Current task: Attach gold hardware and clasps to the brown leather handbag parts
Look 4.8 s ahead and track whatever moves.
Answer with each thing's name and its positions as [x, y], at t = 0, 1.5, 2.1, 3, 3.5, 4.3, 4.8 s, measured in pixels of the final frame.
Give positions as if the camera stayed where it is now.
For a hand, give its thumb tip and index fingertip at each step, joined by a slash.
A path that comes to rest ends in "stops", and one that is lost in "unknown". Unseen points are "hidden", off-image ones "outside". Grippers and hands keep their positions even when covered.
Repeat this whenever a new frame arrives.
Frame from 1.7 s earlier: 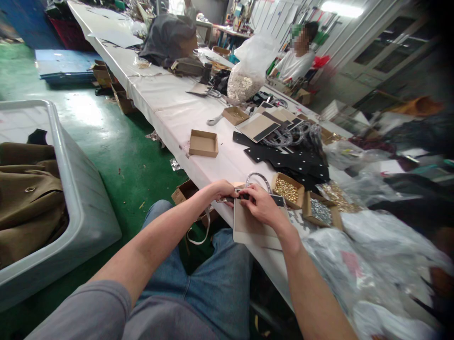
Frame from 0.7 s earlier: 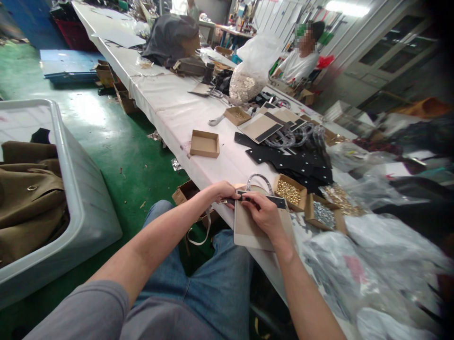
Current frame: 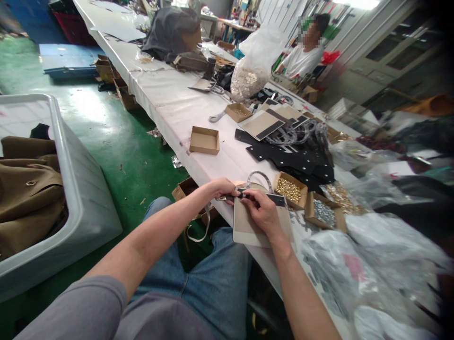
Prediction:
beige and brown handbag panel with handle: [258, 222] [259, 221] [260, 221] [262, 221] [263, 222] [263, 220] [269, 225]
left hand: [241, 196]/[238, 195] [242, 198]/[240, 197] [243, 198]/[239, 196] [244, 198]/[238, 196] [244, 197]/[239, 196] [250, 198]/[240, 197] [250, 198]/[242, 199]
right hand: [246, 199]/[243, 194] [248, 199]/[246, 190] [248, 200]/[243, 195] [249, 200]/[246, 195] [248, 199]/[245, 193] [252, 194]/[251, 192] [263, 201]/[258, 194]

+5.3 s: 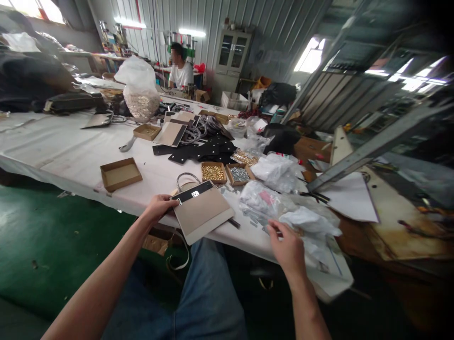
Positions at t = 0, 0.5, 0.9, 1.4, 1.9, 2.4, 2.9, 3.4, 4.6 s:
beige and brown handbag panel with handle: [202, 211] [201, 209] [200, 206] [193, 209] [189, 208] [187, 212] [188, 211] [190, 210] [187, 204]
dark metal pliers: [235, 224] [235, 217] [276, 215] [176, 187] [165, 190] [161, 193] [161, 193] [172, 198] [169, 205]
right hand: [271, 226]/[268, 222] [234, 220]/[231, 210] [276, 222]/[273, 213] [178, 173]/[181, 170] [166, 177]/[169, 181] [167, 178]/[174, 191] [166, 178]/[173, 191] [184, 179]/[185, 194] [190, 189]/[184, 204]

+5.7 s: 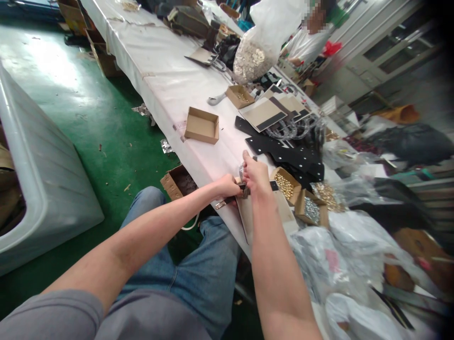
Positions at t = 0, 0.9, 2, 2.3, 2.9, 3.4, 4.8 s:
dark metal pliers: hidden [248, 201] [250, 197] [249, 195] [261, 179] hidden [265, 202]

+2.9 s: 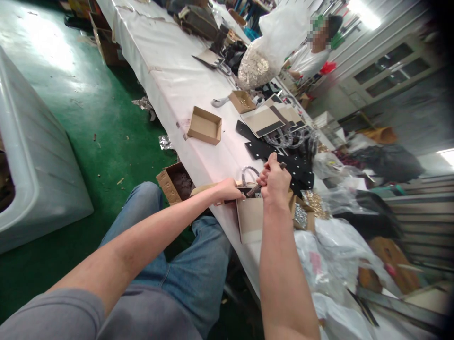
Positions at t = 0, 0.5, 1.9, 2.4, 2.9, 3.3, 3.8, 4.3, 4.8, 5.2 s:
beige and brown handbag panel with handle: [255, 213] [253, 214] [259, 215] [259, 216] [258, 214] [259, 215] [256, 217] [266, 216] [272, 216] [276, 227]
dark metal pliers: [265, 179] hidden [268, 198] [264, 199] [265, 194] [263, 194] [266, 191] [273, 219] [278, 242] [280, 245]
left hand: [245, 199]/[238, 198] [241, 200]/[240, 197] [241, 197]/[239, 199] [240, 198]/[238, 200] [240, 197]/[238, 201] [240, 196]/[237, 200] [240, 196]/[240, 199] [248, 194]/[244, 195] [262, 187]/[256, 192] [264, 219]/[265, 214]

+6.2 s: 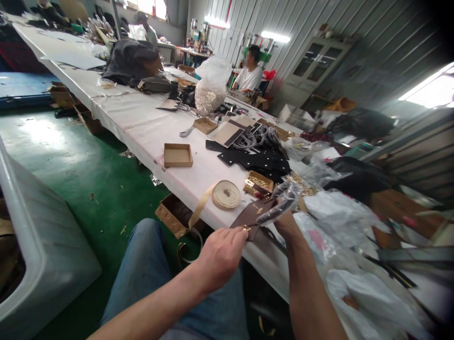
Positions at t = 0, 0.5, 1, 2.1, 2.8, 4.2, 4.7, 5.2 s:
beige and brown handbag panel with handle: [255, 215] [254, 217] [245, 215] [227, 233] [219, 211] hidden [221, 194] [218, 210]
left hand: [244, 242]/[252, 240] [237, 243]/[251, 238] [219, 221]/[219, 220] [207, 210]/[198, 211] [216, 184]/[224, 179] unknown
right hand: [259, 205]/[262, 188] [265, 206]/[266, 189] [266, 211]/[266, 192] [248, 200]/[246, 195] [236, 191]/[235, 188] [264, 214]/[259, 209] unknown

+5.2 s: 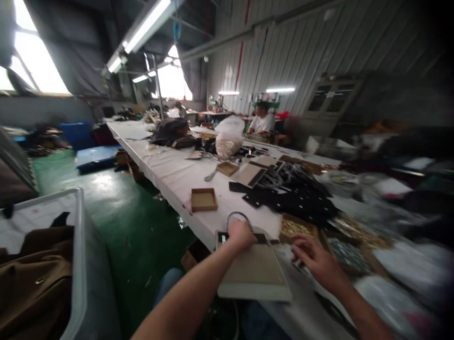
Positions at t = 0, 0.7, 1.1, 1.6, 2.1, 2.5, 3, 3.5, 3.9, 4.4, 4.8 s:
right hand: [293, 246]/[292, 242] [266, 246]/[258, 241] [265, 246]/[258, 240] [266, 246]/[258, 240] [264, 246]/[258, 241] [264, 246]/[257, 241] [261, 239]/[262, 235] [260, 242]/[259, 238] stops

